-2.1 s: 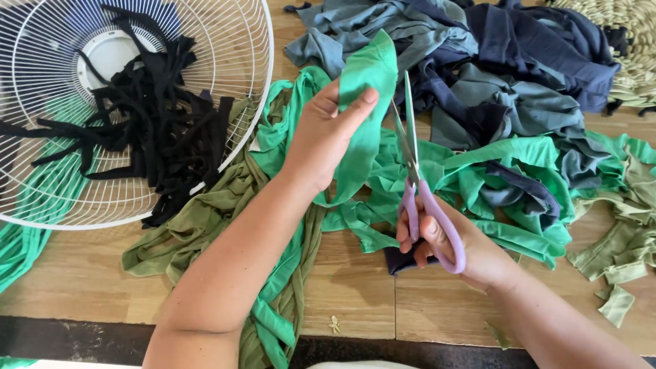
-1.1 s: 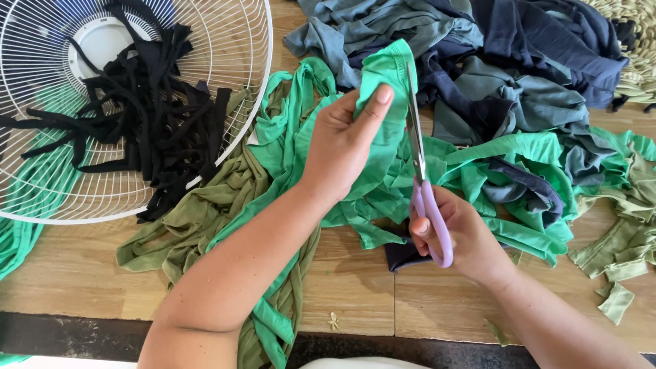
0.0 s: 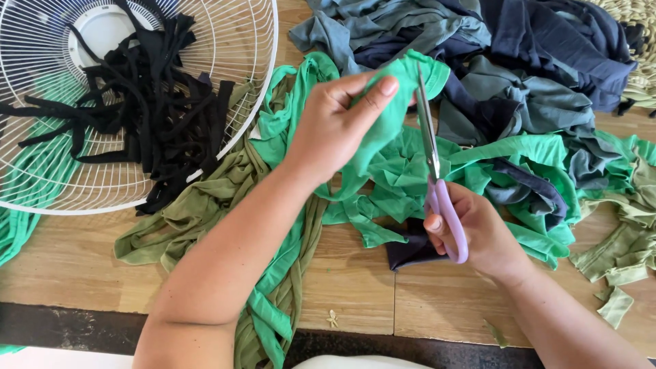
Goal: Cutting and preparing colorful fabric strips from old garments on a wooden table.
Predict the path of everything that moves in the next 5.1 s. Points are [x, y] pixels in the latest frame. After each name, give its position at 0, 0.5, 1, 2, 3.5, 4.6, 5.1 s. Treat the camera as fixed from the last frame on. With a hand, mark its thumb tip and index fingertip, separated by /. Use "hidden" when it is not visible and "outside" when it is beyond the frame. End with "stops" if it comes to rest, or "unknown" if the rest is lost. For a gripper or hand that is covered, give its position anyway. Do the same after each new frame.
purple-handled scissors: [434, 169] [437, 173] [438, 175] [433, 206] [549, 128] [548, 135] [513, 132]
bright green fabric strip: [392, 111] [382, 126] [384, 136] [342, 177] [441, 197] [435, 189] [417, 162]
left hand: [396, 82]/[409, 77] [391, 95]/[401, 93] [395, 103]/[408, 99] [373, 171]/[372, 174] [417, 212]/[444, 168] [448, 171]/[455, 161] [420, 122]/[422, 129]
right hand: [420, 216]/[428, 220] [430, 217]/[439, 219] [437, 220]/[439, 223] [442, 256]/[449, 241] [469, 184]/[485, 174] [456, 189]/[476, 172] [454, 188]/[461, 176]

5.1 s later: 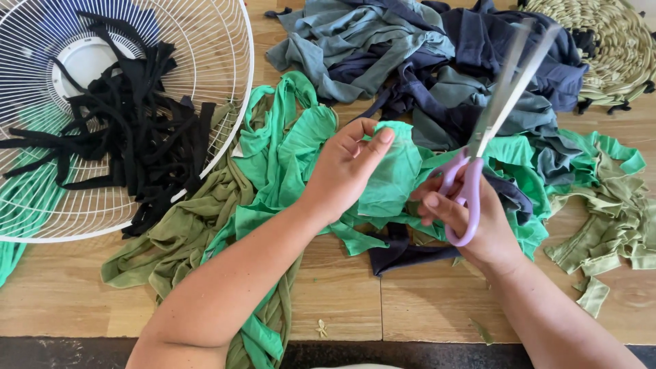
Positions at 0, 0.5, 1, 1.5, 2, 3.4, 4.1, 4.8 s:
purple-handled scissors: [479, 140] [396, 183] [388, 189] [398, 184] [400, 186] [408, 190] [415, 182] [412, 189]
bright green fabric strip: [392, 172] [347, 137] [347, 135] [353, 144] [352, 148] [333, 163] [344, 158] [334, 158]
left hand: [391, 135]/[394, 141] [329, 97]/[336, 104] [321, 99]/[324, 105] [347, 101]/[344, 113] [343, 98]/[352, 101] [355, 131]/[351, 71] [354, 135]/[355, 127] [353, 128]/[356, 128]
right hand: [428, 195]/[436, 183] [400, 236]/[396, 227] [384, 240]/[392, 235] [394, 234]/[401, 231] [395, 231]/[406, 232] [413, 239]/[411, 230] [411, 229]/[420, 230] [418, 237]/[424, 235]

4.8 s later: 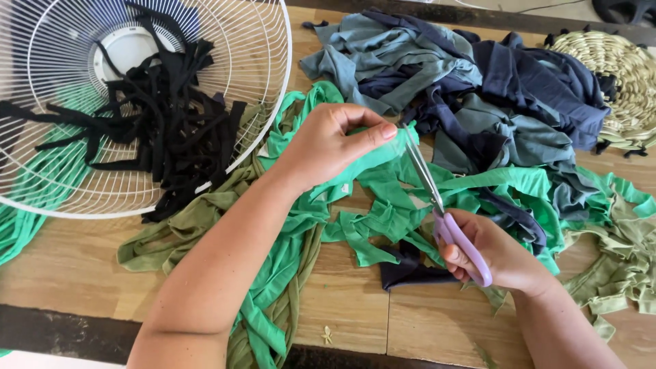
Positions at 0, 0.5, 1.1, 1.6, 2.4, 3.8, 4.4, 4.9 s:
purple-handled scissors: [437, 202] [438, 205] [440, 195] [511, 126] [522, 73] [520, 87] [417, 122] [409, 124]
bright green fabric strip: [369, 162] [365, 164] [370, 166] [404, 199] [401, 176] [401, 180] [369, 145] [369, 149]
left hand: [392, 135]/[393, 136] [390, 139]/[386, 143] [389, 144]/[393, 131] [428, 171]/[425, 154] [410, 150]/[412, 130] [418, 151]/[419, 136] [378, 101]/[380, 98] [382, 114]/[385, 109]
right hand: [439, 249]/[444, 248] [443, 252]/[451, 250] [446, 240]/[444, 241] [440, 190]/[448, 171] [435, 145]/[449, 125] [432, 152]/[454, 133] [413, 163]/[441, 147] [410, 177]/[447, 143]

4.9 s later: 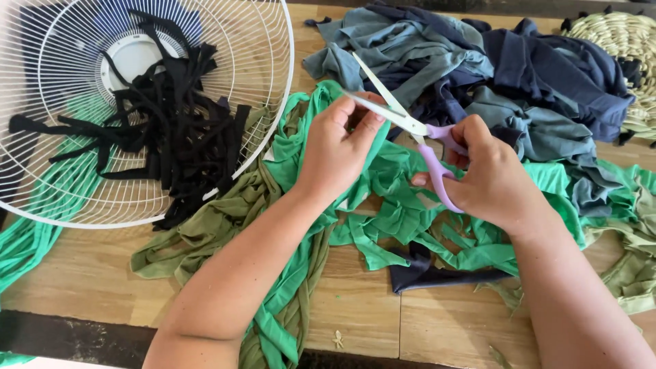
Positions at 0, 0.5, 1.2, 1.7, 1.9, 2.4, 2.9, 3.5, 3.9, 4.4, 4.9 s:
purple-handled scissors: [413, 127] [414, 129] [422, 119] [424, 113] [460, 98] [480, 94] [482, 87] [522, 81] [515, 85] [520, 82] [418, 118]
bright green fabric strip: [373, 154] [374, 156] [378, 190] [319, 220] [363, 188] [394, 189] [397, 190] [404, 185] [404, 178] [405, 173] [361, 153]
left hand: [384, 119]/[386, 114] [386, 117]/[386, 118] [392, 116]/[393, 82] [326, 215]/[327, 212] [401, 171]/[408, 154] [412, 165]/[410, 145] [414, 168]/[414, 151] [417, 151]/[419, 161] [422, 157]/[411, 155] [415, 145]/[408, 138] [382, 116]/[378, 107]
right hand: [416, 181]/[453, 145] [414, 179]/[454, 153] [410, 167]/[433, 161] [407, 156]/[425, 153] [420, 152]/[430, 143] [419, 154]/[442, 137] [418, 145]/[440, 142] [444, 141]/[462, 141] [435, 148]/[452, 144] [438, 144]/[457, 140] [415, 174]/[430, 151]

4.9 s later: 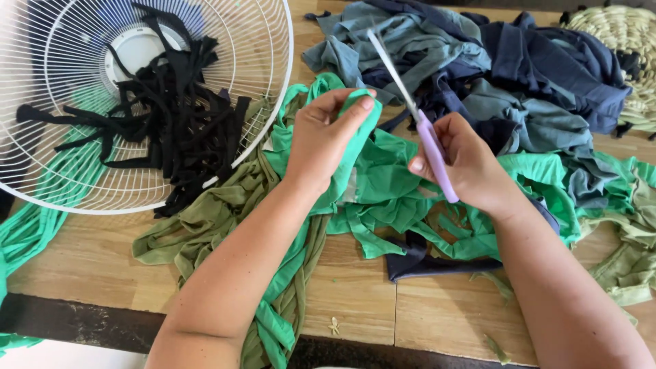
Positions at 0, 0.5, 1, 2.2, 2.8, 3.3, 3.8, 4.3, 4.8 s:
purple-handled scissors: [413, 108] [399, 121] [396, 122] [492, 75] [493, 76] [511, 78] [398, 124] [401, 125] [493, 59]
bright green fabric strip: [356, 144] [346, 141] [353, 146] [402, 175] [403, 178] [408, 185] [365, 158] stops
left hand: [375, 105]/[372, 96] [359, 96]/[355, 95] [367, 101]/[365, 99] [410, 147]/[410, 134] [417, 151]/[412, 136] [428, 157]/[427, 137] [367, 110]/[369, 107] [376, 117]/[370, 122] [363, 112]/[365, 102]
right hand: [409, 165]/[425, 142] [404, 170]/[434, 142] [400, 171]/[426, 152] [422, 147]/[443, 135] [420, 145]/[450, 128] [426, 140]/[459, 128] [406, 170]/[435, 142] [412, 166]/[449, 145] [490, 126]/[541, 97]

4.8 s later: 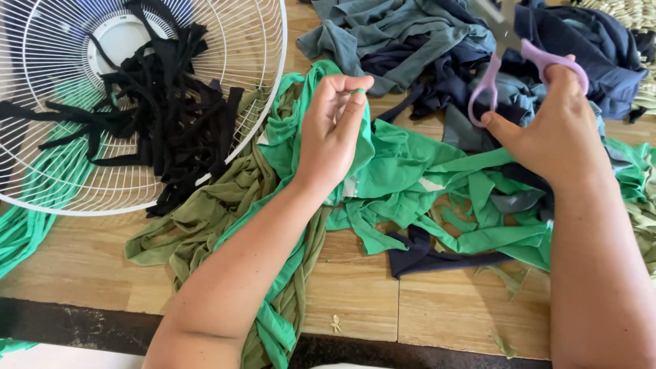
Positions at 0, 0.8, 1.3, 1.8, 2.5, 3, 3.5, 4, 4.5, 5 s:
purple-handled scissors: [505, 36] [487, 83] stops
bright green fabric strip: [362, 149] [350, 157] [397, 139] [410, 158] [456, 162] [446, 176] [416, 204] [412, 196] [406, 198] [405, 199]
left hand: [364, 97]/[366, 86] [226, 38]/[222, 21] [97, 31]/[87, 8] [171, 29]/[167, 15] [362, 116]/[359, 121] [392, 237]/[405, 230] [441, 171]/[453, 160] [433, 159]/[418, 123] [432, 159]/[430, 142] [417, 156]/[426, 146]
right hand: [496, 110]/[551, 78] [487, 100]/[487, 94] unknown

